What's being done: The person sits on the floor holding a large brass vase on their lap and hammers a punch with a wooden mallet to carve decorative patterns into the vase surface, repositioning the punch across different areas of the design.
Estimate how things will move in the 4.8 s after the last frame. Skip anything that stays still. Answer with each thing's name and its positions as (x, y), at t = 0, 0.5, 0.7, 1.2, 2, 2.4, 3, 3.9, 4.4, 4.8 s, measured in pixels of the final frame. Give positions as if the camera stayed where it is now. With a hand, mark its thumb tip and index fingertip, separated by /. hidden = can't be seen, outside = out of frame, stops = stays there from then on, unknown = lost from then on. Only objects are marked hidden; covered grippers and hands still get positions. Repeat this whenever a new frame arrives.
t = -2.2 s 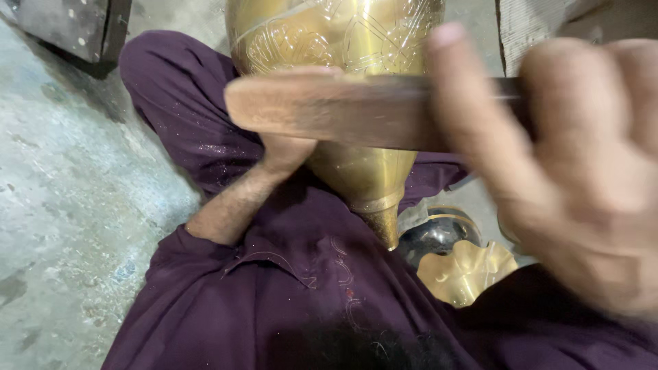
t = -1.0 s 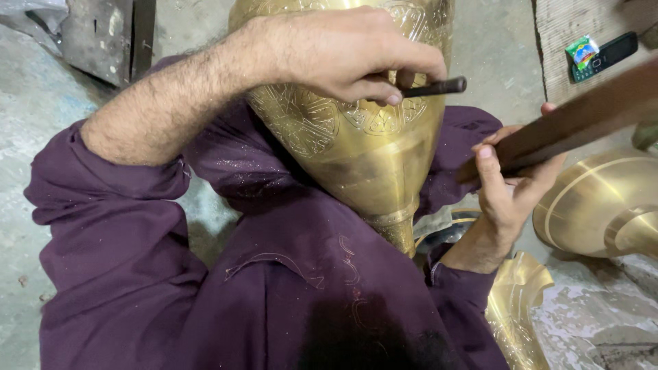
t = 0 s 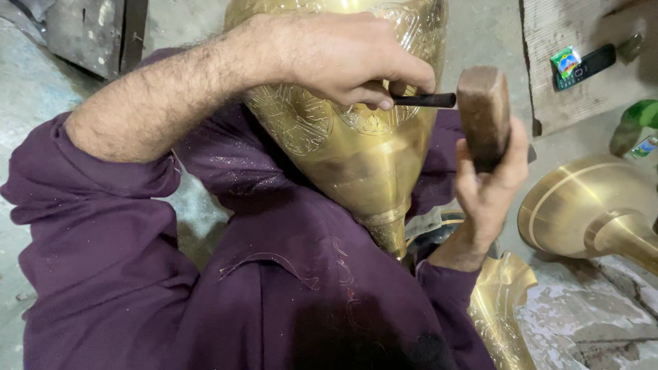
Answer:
wooden mallet: (483, 116) (582, 88) (531, 68) (528, 74) (571, 70) (571, 60) (499, 85) (490, 123) (491, 118) (463, 110)
dark metal punch: (416, 101) (404, 78) (401, 76) (416, 62) (417, 67) (414, 68) (417, 90) (319, 38) (314, 40) (283, 26)
left hand: (389, 114)/(424, 92) (381, 102)/(413, 68) (379, 98)/(409, 59) (388, 87)/(413, 53) (398, 94)/(431, 41) (392, 96)/(418, 51) (393, 109)/(419, 83) (321, 50)/(329, 30) (317, 56)/(313, 24) (300, 51)/(286, 18)
right hand: (462, 147)/(509, 123) (498, 134)/(559, 87) (494, 113)/(545, 63) (482, 106)/(534, 59) (514, 107)/(596, 58) (494, 99)/(560, 44) (486, 121)/(545, 91) (436, 148)/(453, 142) (439, 152)/(465, 137) (425, 141)/(444, 121)

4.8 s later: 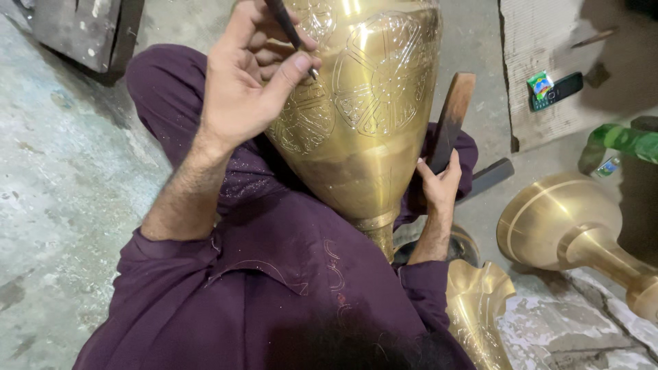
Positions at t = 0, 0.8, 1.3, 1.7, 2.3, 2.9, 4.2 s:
wooden mallet: (451, 123) (429, 36) (508, 16) outside outside outside (344, 8)
dark metal punch: (288, 29) (297, 67) (354, 12) (364, 0) outside outside (304, 51)
left hand: (303, 55)/(292, 22) (327, 76)/(303, 59) (352, 31)/(353, 3) (359, 27)/(357, 10) (361, 24)/outside (348, 30)/outside (336, 56)/(311, 36)
right hand: (415, 152)/(433, 133) (494, 57)/(506, 13) (492, 72)/(524, 14) (544, 26)/outside (539, 1)/outside outside outside

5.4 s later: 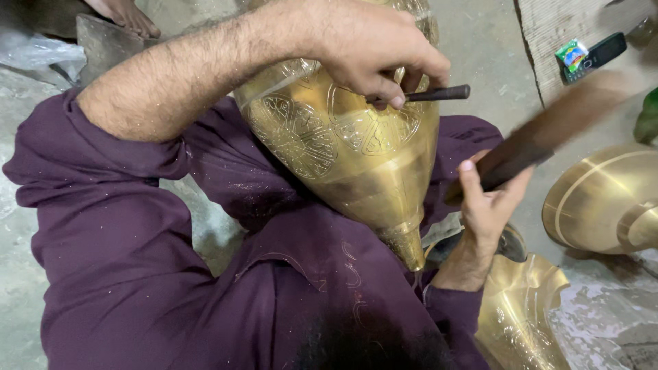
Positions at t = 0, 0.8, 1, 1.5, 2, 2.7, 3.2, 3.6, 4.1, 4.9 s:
wooden mallet: (540, 136) (514, 110) (531, 93) (506, 86) (574, 66) (484, 108) (510, 167) (521, 152) (469, 121) (546, 150)
dark metal punch: (427, 96) (420, 81) (421, 80) (414, 81) (414, 82) (414, 101) (409, 126) (435, 90) (421, 93) (418, 125)
left hand: (396, 109)/(436, 89) (394, 105)/(425, 73) (394, 105)/(422, 74) (393, 102)/(423, 69) (391, 107)/(417, 76) (388, 117)/(421, 96) (378, 132)/(425, 128) (403, 109)/(445, 94) (397, 114)/(447, 86) (387, 135)/(426, 125)
right hand: (461, 166)/(510, 138) (479, 140)/(528, 115) (481, 136)/(536, 100) (486, 132)/(529, 98) (483, 133)/(528, 94) (464, 140)/(521, 113) (448, 159)/(504, 145) (459, 157)/(505, 143) (456, 144)/(486, 122) (470, 142)/(498, 137)

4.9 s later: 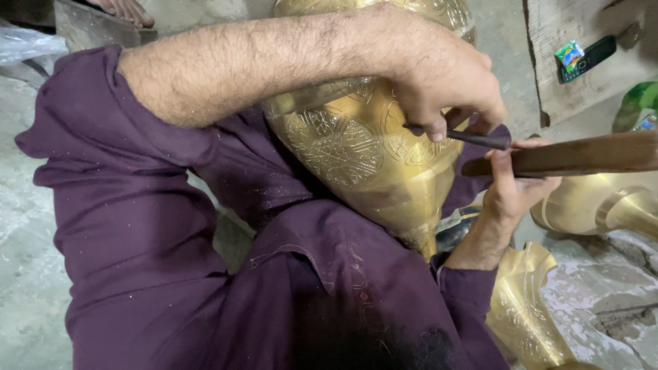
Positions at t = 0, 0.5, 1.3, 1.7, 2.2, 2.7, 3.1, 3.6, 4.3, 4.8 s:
wooden mallet: (571, 156) (535, 205) (506, 213) (483, 215) (516, 222) (517, 190) (498, 157) (544, 98) (617, 14) outside
dark metal punch: (465, 137) (454, 154) (442, 163) (432, 170) (433, 162) (434, 151) (437, 132) (434, 86) (432, 38) (456, 13)
left hand: (433, 146)/(471, 136) (422, 151)/(464, 163) (416, 155)/(456, 174) (405, 159)/(439, 175) (406, 153)/(443, 170) (406, 144)/(448, 159) (407, 133)/(452, 142) (408, 101)/(449, 83) (412, 65)/(449, 21) (434, 54)/outside
right hand: (497, 147)/(523, 142) (490, 147)/(524, 148) (485, 159)/(512, 166) (477, 166)/(501, 173) (486, 158)/(512, 168) (481, 146)/(508, 150) (483, 136)/(507, 138) (489, 98)/(514, 89) (540, 34)/(565, 22) (573, 3)/outside

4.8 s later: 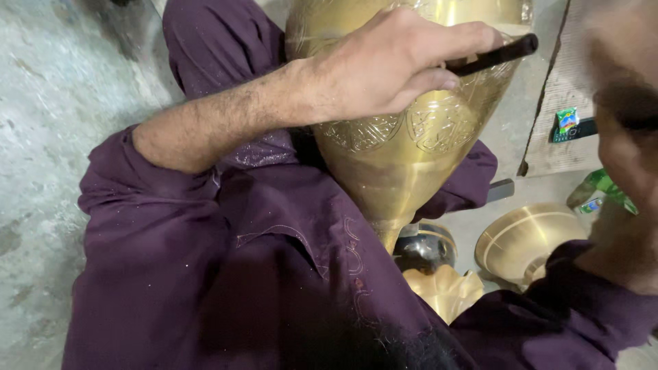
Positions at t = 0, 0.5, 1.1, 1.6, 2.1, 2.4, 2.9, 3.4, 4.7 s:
wooden mallet: (625, 72) (631, 79) (639, 88) (637, 54) (635, 17) (557, 36) (545, 20) (573, 21) (622, 116)
dark metal punch: (488, 60) (526, 81) (520, 84) (486, 63) (457, 58) (416, 79) (396, 67) (393, 72) (457, 83)
left hand: (454, 88)/(493, 43) (480, 103)/(538, 66) (477, 104)/(525, 64) (464, 98)/(484, 47) (439, 94)/(440, 55) (422, 95)/(425, 67) (411, 89)/(403, 66) (407, 94)/(393, 60) (427, 97)/(478, 76)
right hand: (576, 94)/(604, 83) (588, 105)/(612, 86) (600, 96)/(619, 68) (620, 68)/(633, 29) (627, 54)/(635, 8) (645, 54)/(651, 3) (654, 57)/outside (607, 77)/(596, 39) (539, 108)/(558, 100)

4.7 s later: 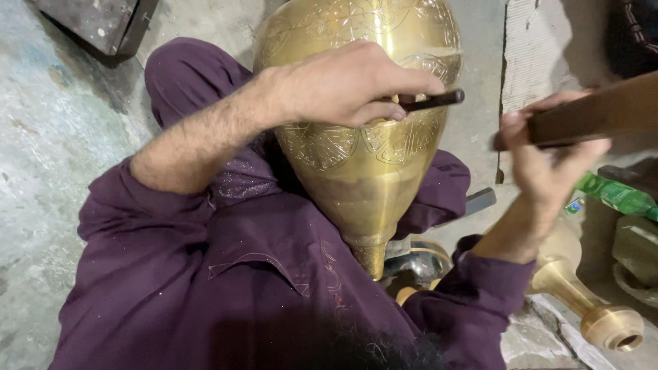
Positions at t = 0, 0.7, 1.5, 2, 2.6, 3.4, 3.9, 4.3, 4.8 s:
wooden mallet: (586, 116) (449, 189) (472, 146) (486, 196) (451, 186) (432, 213) (500, 212) (525, 200) (565, 111)
dark metal punch: (427, 103) (412, 160) (420, 126) (413, 156) (413, 157) (402, 182) (410, 161) (416, 146) (403, 105)
left hand: (402, 119)/(445, 95) (376, 148)/(427, 161) (393, 138)/(438, 117) (388, 157)/(429, 157) (386, 155)/(427, 156) (379, 160)/(416, 188) (383, 161)/(424, 165) (388, 150)/(430, 147) (380, 122)/(412, 89)
right hand: (509, 119)/(525, 109) (443, 173)/(465, 179) (470, 161)/(497, 154) (444, 179)/(470, 180) (442, 177)/(463, 180) (432, 191)/(454, 198) (440, 190)/(460, 191) (463, 180)/(490, 176) (518, 143)/(542, 134)

